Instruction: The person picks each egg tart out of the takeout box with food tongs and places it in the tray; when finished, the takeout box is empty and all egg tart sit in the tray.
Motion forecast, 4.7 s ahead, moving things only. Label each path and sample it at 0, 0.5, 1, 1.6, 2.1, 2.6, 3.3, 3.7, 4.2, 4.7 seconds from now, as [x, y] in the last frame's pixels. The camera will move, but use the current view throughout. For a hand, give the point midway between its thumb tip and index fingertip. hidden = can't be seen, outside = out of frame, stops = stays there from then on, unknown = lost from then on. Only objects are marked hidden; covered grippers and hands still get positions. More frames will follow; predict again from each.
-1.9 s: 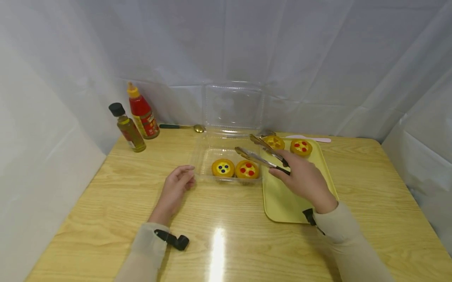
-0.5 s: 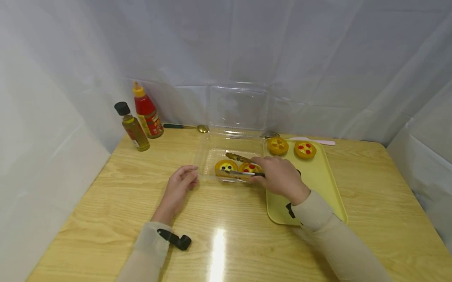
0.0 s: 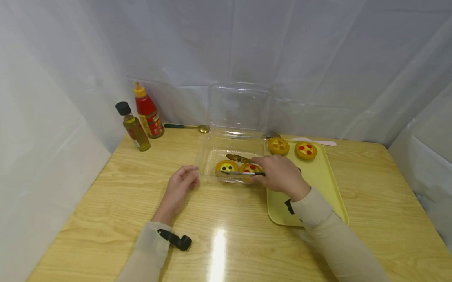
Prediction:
metal food tongs with black grips: [251, 168] [252, 170] [252, 166] [258, 162] [273, 161] [293, 161] [304, 171] [300, 172] [301, 172] [307, 167]
egg tart with blueberries: [227, 168] [228, 167] [229, 162] [236, 157] [249, 153] [270, 152] [286, 162] [283, 164] stops
right hand: [243, 169] [241, 172] [244, 168] [251, 165] [266, 164] [286, 164] [299, 174] [295, 176] [297, 175] [300, 170]

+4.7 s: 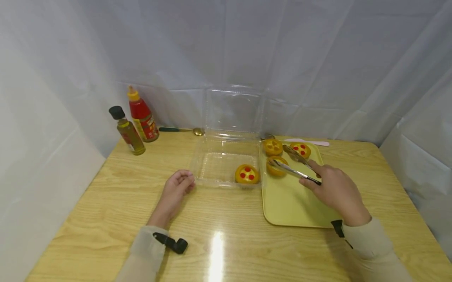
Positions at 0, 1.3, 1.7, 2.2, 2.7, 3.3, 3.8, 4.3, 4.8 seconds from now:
metal food tongs with black grips: [301, 167] [265, 171] [259, 172] [257, 172] stops
right hand: [294, 170] [259, 174] [254, 174] [250, 175] stops

